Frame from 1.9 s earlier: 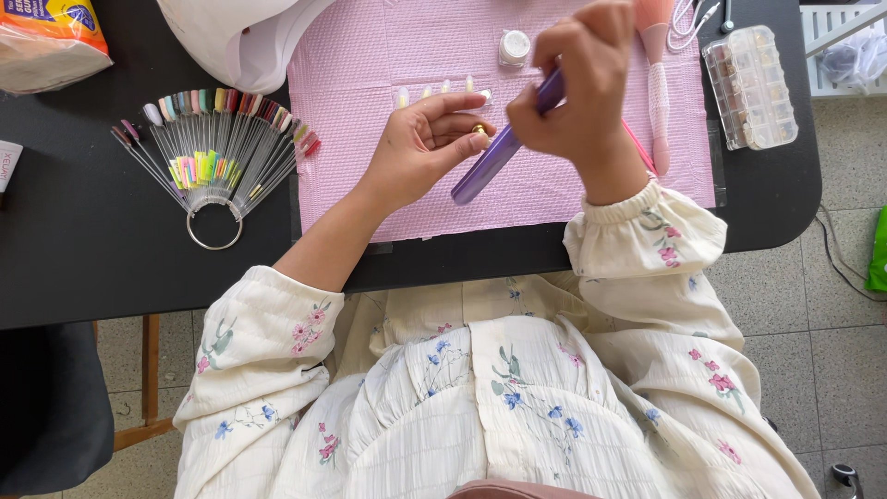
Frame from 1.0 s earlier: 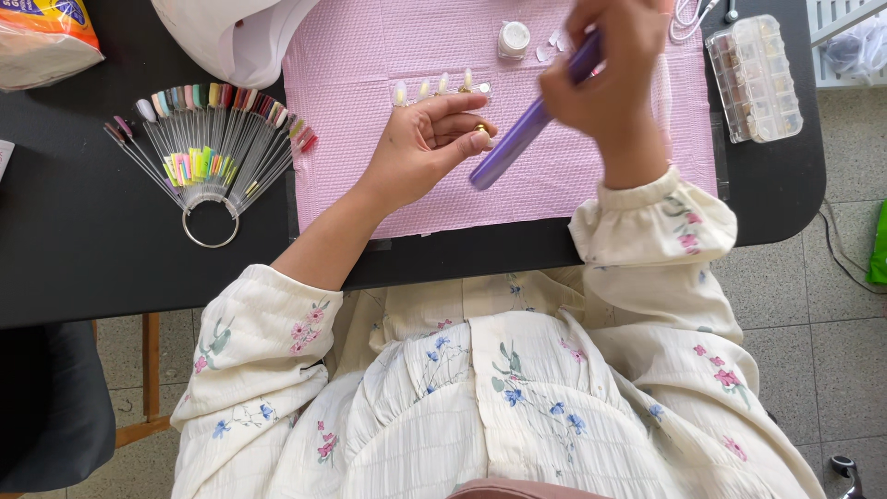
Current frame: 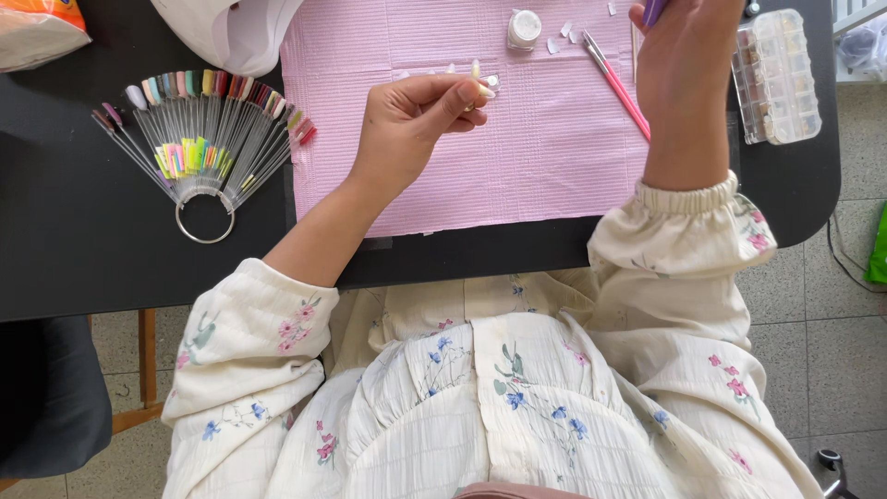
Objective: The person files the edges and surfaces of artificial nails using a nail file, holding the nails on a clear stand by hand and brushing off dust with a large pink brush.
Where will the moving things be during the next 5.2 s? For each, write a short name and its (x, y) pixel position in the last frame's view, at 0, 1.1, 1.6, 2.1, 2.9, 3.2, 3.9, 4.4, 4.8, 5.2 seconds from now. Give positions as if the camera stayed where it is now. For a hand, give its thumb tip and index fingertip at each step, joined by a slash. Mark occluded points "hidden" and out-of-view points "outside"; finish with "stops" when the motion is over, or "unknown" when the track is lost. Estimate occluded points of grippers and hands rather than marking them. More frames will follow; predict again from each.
purple nail file: (654, 10) (549, 7) (541, 17) outside outside (549, 5) (549, 3) outside (549, 36) outside
artificial nail on gold holder: (485, 90) (516, 31) (518, 39) (518, 44) (519, 47) (515, 54) (512, 56) (513, 46) (527, 25) (500, 47)
left hand: (472, 95)/(486, 89) (505, 37)/(520, 19) (507, 46)/(522, 29) (510, 54)/(521, 39) (514, 57)/(523, 43) (512, 58)/(521, 45) (503, 70)/(514, 47) (504, 59)/(518, 41) (517, 34)/(529, 19) (499, 61)/(511, 53)
right hand: outside outside outside outside outside outside outside outside outside outside/(603, 45)

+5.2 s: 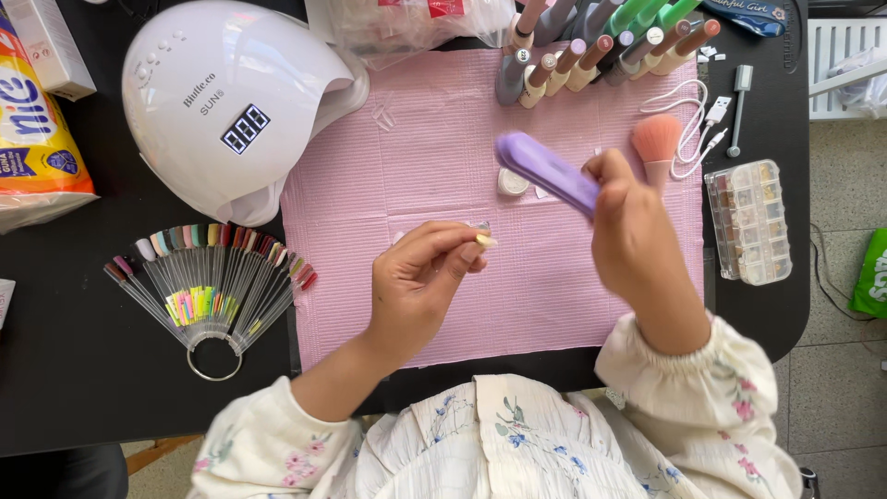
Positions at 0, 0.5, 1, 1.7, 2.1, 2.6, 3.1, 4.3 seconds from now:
purple nail file: (561, 179) (487, 205) (501, 209) (515, 193) (512, 192) (572, 187) (590, 178) (490, 307)
artificial nail on gold holder: (484, 240) (489, 241) (495, 242) (519, 260) (513, 251) (517, 265) stops
left hand: (482, 253)/(494, 245) (479, 241)/(484, 232) (492, 251)/(500, 245) (501, 262)/(511, 254) (507, 262)/(514, 254) (512, 270)/(519, 263) (500, 267)/(507, 258) (503, 275)/(512, 266)
right hand: (619, 185)/(584, 213) (506, 283)/(497, 219) (515, 278)/(523, 206) (520, 284)/(520, 199) (524, 283)/(530, 197) (594, 223)/(542, 181) (594, 227)/(550, 208) (548, 268)/(508, 268)

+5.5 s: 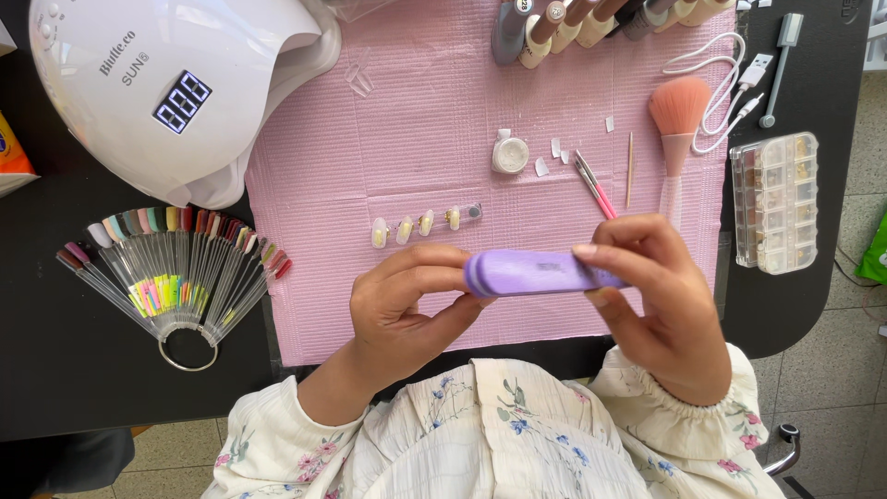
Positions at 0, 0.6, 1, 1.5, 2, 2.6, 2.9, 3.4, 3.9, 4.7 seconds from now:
purple nail file: (547, 273) (532, 210) (542, 200) (465, 272) (463, 249) (497, 260) (503, 252) (508, 254) (520, 264) (494, 266)
artificial nail on gold holder: hidden (490, 270) (516, 261) (485, 283) (480, 244) (483, 238) (494, 246) (494, 261) (494, 259) (477, 253)
left hand: (495, 292)/(481, 281) (502, 285)/(475, 264) (516, 301)/(497, 242) (478, 284)/(490, 269) (473, 252)/(485, 221) (471, 246)/(479, 226) (485, 259)/(491, 235) (489, 268)/(495, 260) (488, 270)/(491, 258) (474, 260)/(482, 250)
right hand: (594, 283)/(582, 243) (523, 290)/(536, 208) (529, 266)/(555, 198) (490, 290)/(511, 209) (495, 302)/(493, 259) (495, 271)/(512, 209) (504, 263)/(501, 209) (505, 267)/(507, 213) (521, 271)/(523, 214) (489, 286)/(492, 230)

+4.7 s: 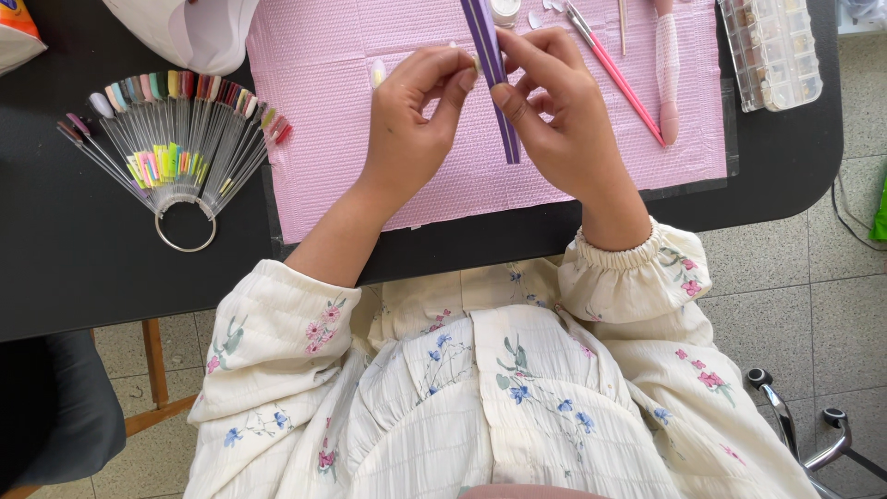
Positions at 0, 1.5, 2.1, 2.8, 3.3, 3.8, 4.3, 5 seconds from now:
purple nail file: (493, 67) (501, 83) (527, 101) (491, 55) (539, 72) (477, 39) (498, 41) (492, 46)
artificial nail on gold holder: (475, 65) (482, 70) (450, 39) (488, 88) (445, 41) (488, 90) (514, 106) (518, 115)
left hand: (474, 73)/(481, 62) (472, 73)/(480, 68) (447, 53)/(454, 36) (488, 88)/(496, 86) (444, 57)/(455, 36) (486, 88)/(493, 91) (505, 108)/(509, 120) (508, 125)/(514, 128)
right hand: (490, 86)/(489, 27) (498, 95)/(494, 31) (527, 123)/(525, 69) (504, 71)/(488, 18) (554, 101)/(547, 55) (503, 76)/(492, 18) (516, 87)/(503, 21) (519, 83)/(504, 27)

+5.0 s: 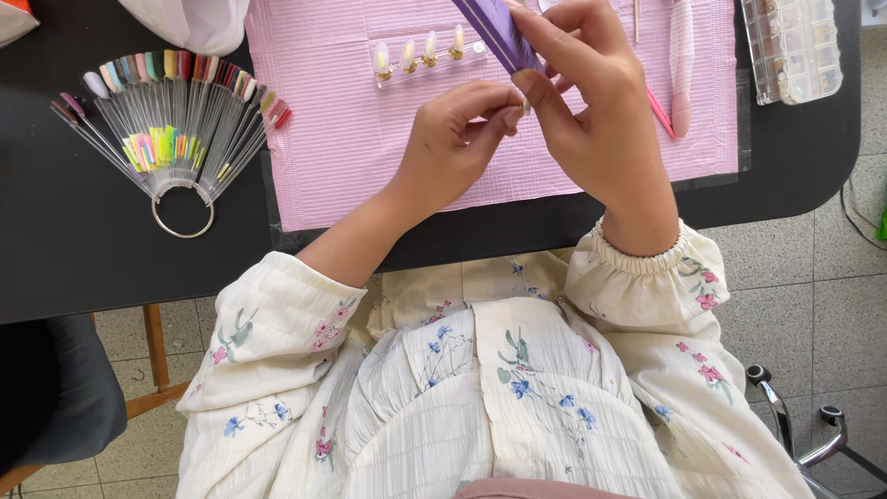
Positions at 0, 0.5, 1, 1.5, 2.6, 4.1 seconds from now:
purple nail file: (499, 30) (497, 56) (544, 72) (497, 50) (518, 63) (489, 57)
artificial nail on gold holder: (524, 104) (497, 84) (462, 37) (488, 72) (454, 32) hidden
left hand: (513, 114)/(519, 118) (493, 78)/(507, 64) (454, 51)/(464, 35) (481, 71)/(492, 58) (452, 43)/(461, 30) (479, 73)/(483, 63)
right hand: (525, 70)/(512, 10) (532, 108)/(516, 52) (570, 123)/(553, 73) (516, 88)/(504, 22) (562, 111)/(541, 58) (529, 80)/(505, 38)

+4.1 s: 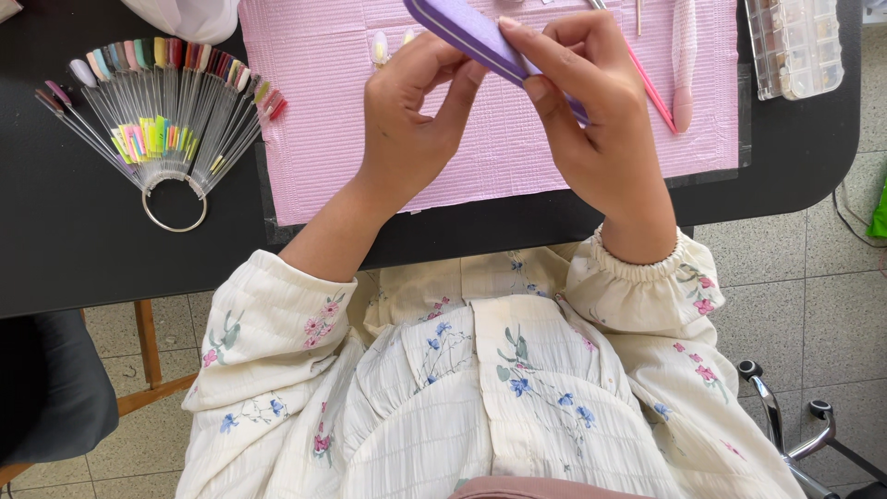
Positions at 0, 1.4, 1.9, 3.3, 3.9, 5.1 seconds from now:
purple nail file: (492, 49) (553, 70) (561, 70) (539, 50) (545, 47) (535, 77)
artificial nail on gold holder: hidden (503, 62) (509, 75) (505, 129) (510, 90) (494, 70)
left hand: (481, 64)/(486, 54) (500, 83)/(495, 59) (509, 94)/(494, 53) (512, 124)/(518, 98) (505, 85)/(515, 87) (504, 87)/(504, 62)
right hand: (533, 73)/(509, 28) (552, 78)/(562, 44) (524, 91)/(560, 34) (509, 128)/(531, 4) (498, 94)/outside (523, 105)/(537, 33)

